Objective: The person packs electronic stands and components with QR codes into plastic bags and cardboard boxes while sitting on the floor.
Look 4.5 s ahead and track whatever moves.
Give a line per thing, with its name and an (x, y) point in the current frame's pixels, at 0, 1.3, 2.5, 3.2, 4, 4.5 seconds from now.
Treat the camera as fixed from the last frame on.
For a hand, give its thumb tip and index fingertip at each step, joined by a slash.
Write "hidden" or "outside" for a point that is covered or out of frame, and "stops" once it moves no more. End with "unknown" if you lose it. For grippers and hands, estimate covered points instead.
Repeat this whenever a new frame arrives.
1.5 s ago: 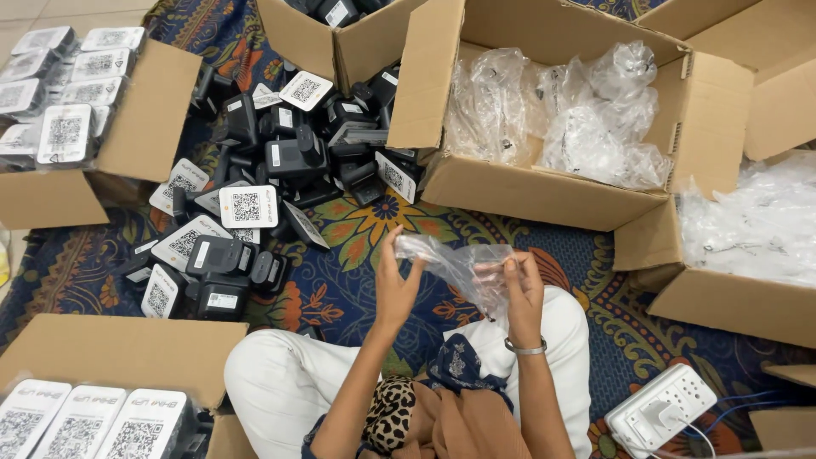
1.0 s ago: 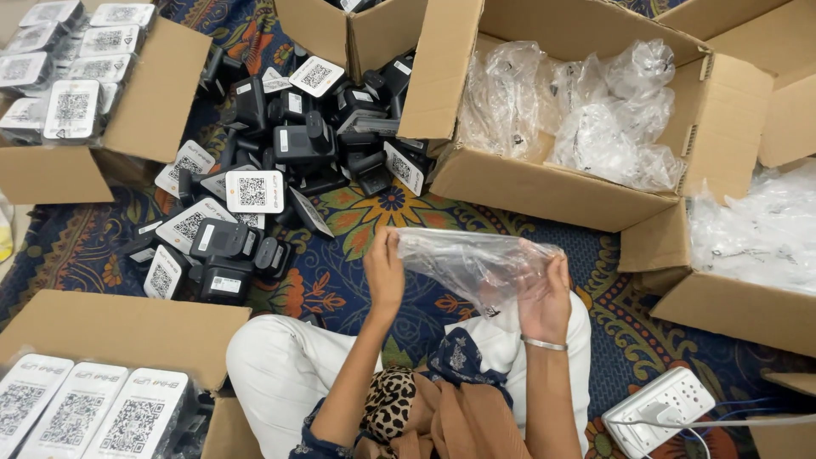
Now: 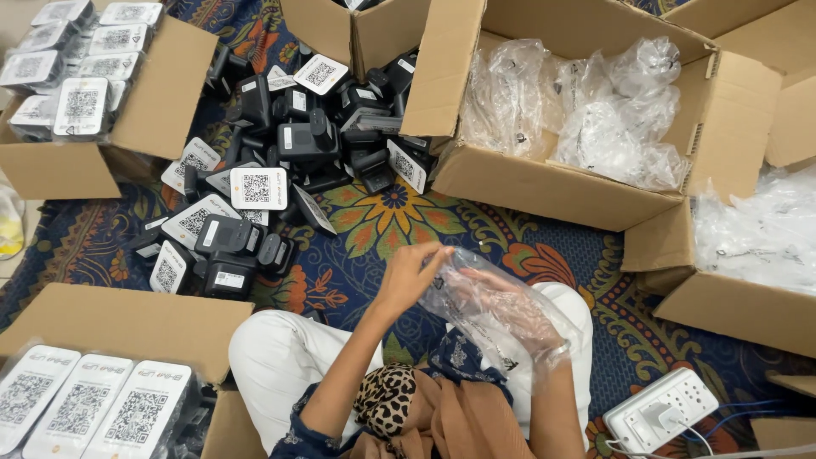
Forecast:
clear plastic bag: (495, 306) (419, 270) (390, 285) (448, 328) (384, 289) (357, 247)
black QR code stand: hidden hidden hidden (322, 279) (452, 276) (443, 278)
black QR code stand: (237, 238) (237, 238) (237, 238) (299, 251) (336, 253) (336, 253)
left hand: (452, 253)/(442, 257) (354, 213)/(353, 229) (364, 270)/(367, 265) (417, 318)/(419, 318) (348, 252)/(352, 249) (340, 241)/(336, 230)
right hand: (481, 298)/(463, 270) (511, 277)/(486, 241) (299, 236)/(292, 229) (343, 284)/(324, 272) (472, 307)/(462, 259) (454, 306)/(458, 261)

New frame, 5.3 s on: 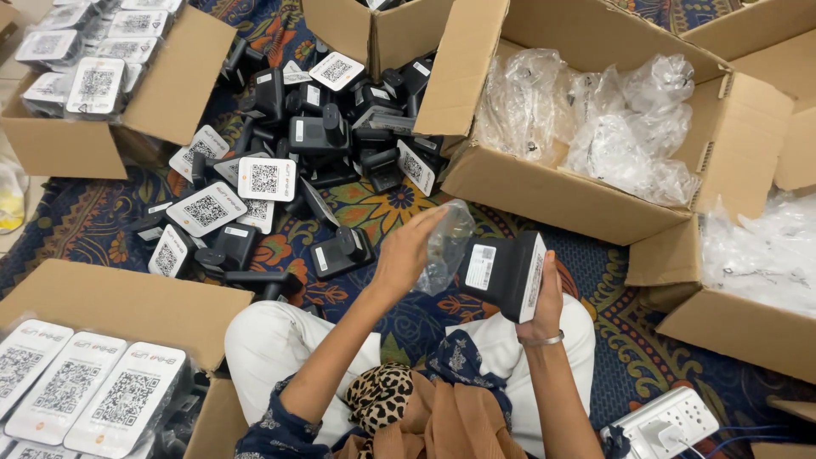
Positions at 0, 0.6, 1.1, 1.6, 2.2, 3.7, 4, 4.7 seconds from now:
clear plastic bag: (445, 246) (456, 294) (455, 289) (448, 289) (447, 276) (433, 295) (437, 302) (371, 243)
black QR code stand: (506, 274) (469, 285) (466, 289) (445, 286) (445, 278) (429, 295) (434, 302) (371, 241)
left hand: (422, 235)/(444, 208) (426, 266)/(443, 235) (480, 297)/(498, 261) (486, 312)/(514, 270) (429, 264)/(436, 235) (449, 250)/(444, 239) (451, 303)/(452, 274) (347, 234)/(340, 231)
right hand: (554, 255)/(528, 244) (488, 282)/(485, 271) (505, 287)/(509, 277) (460, 305)/(466, 297) (455, 292)/(457, 245) (451, 268)/(448, 266) (456, 279)/(455, 274) (419, 258)/(413, 235)

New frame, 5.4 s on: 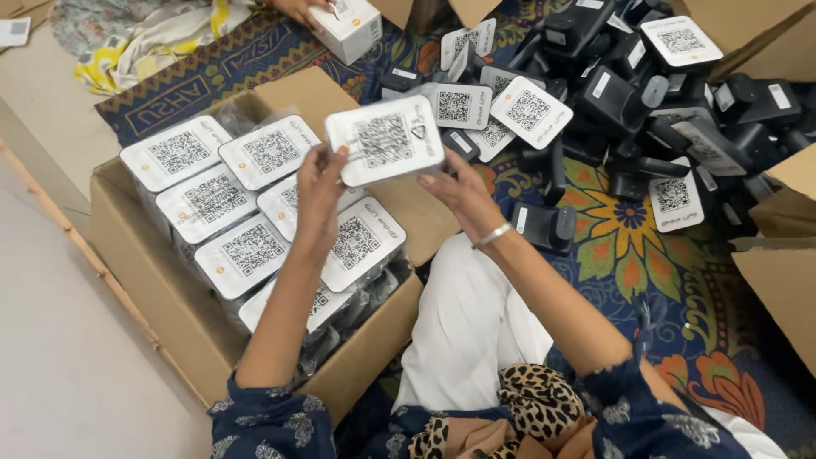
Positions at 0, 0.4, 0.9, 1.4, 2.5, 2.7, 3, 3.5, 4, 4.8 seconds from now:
clear plastic bag: (385, 140) (228, 96) (236, 107) (239, 92) stops
black QR code stand: (385, 140) (228, 96) (236, 107) (239, 92) stops
black QR code stand: (401, 125) (401, 125) (401, 125) (403, 110) (530, 184) (571, 217) (629, 256) (664, 272) stops
black QR code stand: (459, 147) (459, 147) (459, 147) (459, 147) (555, 221) (603, 246) (635, 269) (685, 307) stops
black QR code stand: (492, 138) (492, 138) (492, 138) (492, 138) (492, 138) (492, 138) (492, 138) (520, 127) (513, 134) (590, 240)
black QR code stand: (456, 106) (456, 106) (456, 106) (456, 106) (456, 106) (456, 106) (456, 106) (456, 106) (462, 132) (557, 226)
black QR code stand: (398, 83) (398, 83) (398, 83) (398, 83) (398, 83) (398, 83) (398, 83) (421, 82) (430, 83) (491, 85)
left hand: (344, 150)/(344, 144) (197, 112)/(195, 115) (213, 121)/(185, 110) (393, 131)/(389, 89) (516, 221)/(507, 170) (581, 244)/(551, 191) (592, 189)/(588, 162) (450, 102)/(429, 83) (450, 116)/(435, 108) (553, 201)/(537, 187)
right hand: (427, 180)/(428, 146) (285, 160)/(291, 96) (330, 193)/(318, 155) (463, 180)/(464, 155) (539, 239)/(537, 218) (589, 261)/(590, 236) (646, 283)/(657, 270) (515, 159)/(518, 99) (507, 161)/(521, 99) (604, 249)/(600, 206)

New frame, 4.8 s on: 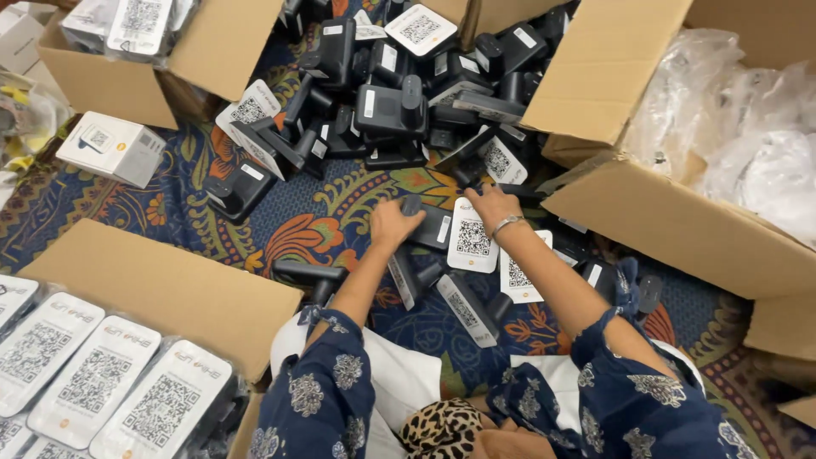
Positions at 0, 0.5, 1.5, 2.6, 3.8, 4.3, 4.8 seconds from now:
black QR code stand: (473, 236) (502, 244) stops
black QR code stand: (240, 187) (240, 187) (240, 187) (263, 182) (481, 210) (473, 205) (473, 205)
black QR code stand: (261, 148) (261, 148) (261, 148) (293, 162) (545, 321) stops
black QR code stand: (249, 110) (249, 110) (249, 110) (249, 110) (249, 110) (249, 110) (290, 104)
black QR code stand: hidden hidden hidden (317, 113) (317, 113) (317, 113) (346, 97)
black QR code stand: (310, 277) (340, 262) (460, 296) stops
left hand: (424, 214)/(406, 204) (348, 263)/(356, 231) (423, 190)/(419, 178) (278, 206)/(255, 181) (464, 213)/(451, 194) (303, 162)/(282, 152) (289, 133)/(258, 100)
right hand: (493, 234)/(468, 195) (419, 263)/(413, 224) (452, 226)/(459, 195) (319, 189)/(309, 146) (516, 229)/(528, 193) (357, 209)/(342, 166) (329, 129)/(332, 110)

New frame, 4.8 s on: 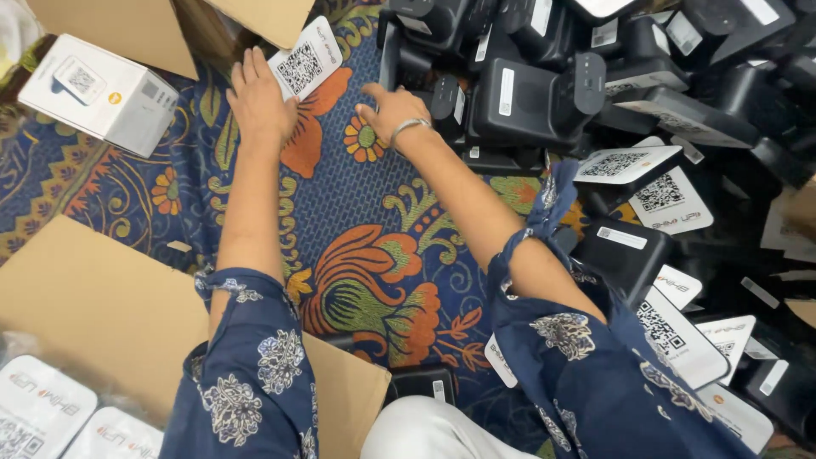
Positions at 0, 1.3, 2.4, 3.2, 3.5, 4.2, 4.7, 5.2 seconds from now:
black QR code stand: (303, 61) (359, 224) hidden outside outside outside (252, 433) hidden
black QR code stand: (395, 66) (407, 239) (460, 335) stops
black QR code stand: (625, 166) (625, 166) (625, 166) (625, 166) (625, 166) (577, 275) outside outside
cardboard box of QR stands: (115, 382) (115, 382) (115, 382) outside outside outside outside outside
left hand: (296, 101)/(252, 45) (349, 227)/(329, 207) (331, 262)/(303, 244) outside outside (131, 439)/outside outside outside
right hand: (359, 107)/(365, 77) (394, 274)/(396, 267) (450, 357)/(452, 312) outside/(204, 437) (324, 437)/(273, 381) (561, 269)/(587, 200) (285, 431)/(215, 452) (471, 296)/(459, 214)

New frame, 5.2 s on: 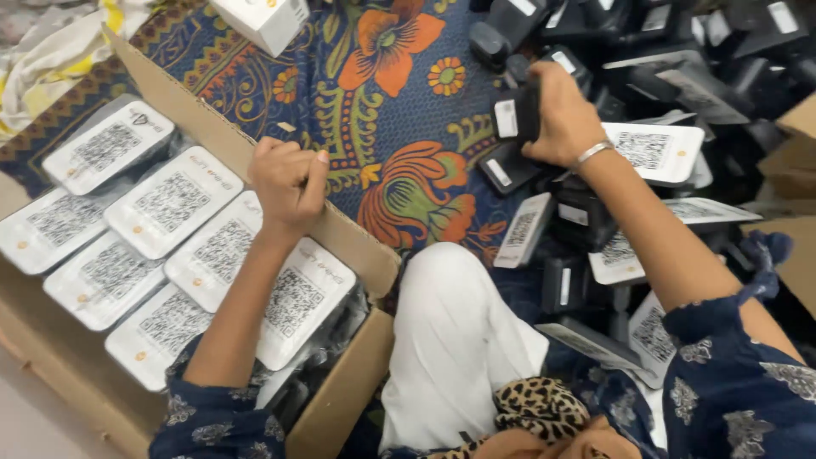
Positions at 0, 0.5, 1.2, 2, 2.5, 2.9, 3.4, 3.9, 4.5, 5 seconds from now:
cardboard box of QR stands: (191, 261) (207, 250) (286, 256) (291, 176) (323, 163) (346, 140) (334, 125) (357, 148) (336, 110) (334, 109)
left hand: (323, 152)/(310, 184) (347, 137)/(340, 131) (134, 299)/(124, 310) (176, 230)/(164, 241) (189, 219)/(211, 247) (218, 218)/(163, 216) (193, 251)/(187, 242) (213, 251)/(193, 259) (330, 211)/(304, 179) (396, 160)/(397, 151)
right hand: (521, 148)/(533, 69) (563, 132)/(609, 88) (367, 195)/(391, 195) (347, 72)/(368, 50) (283, 134)/(285, 98) (251, 236)/(243, 207) (269, 221)/(264, 186) (295, 260)/(295, 241) (339, 203)/(338, 174) (434, 120)/(423, 114)

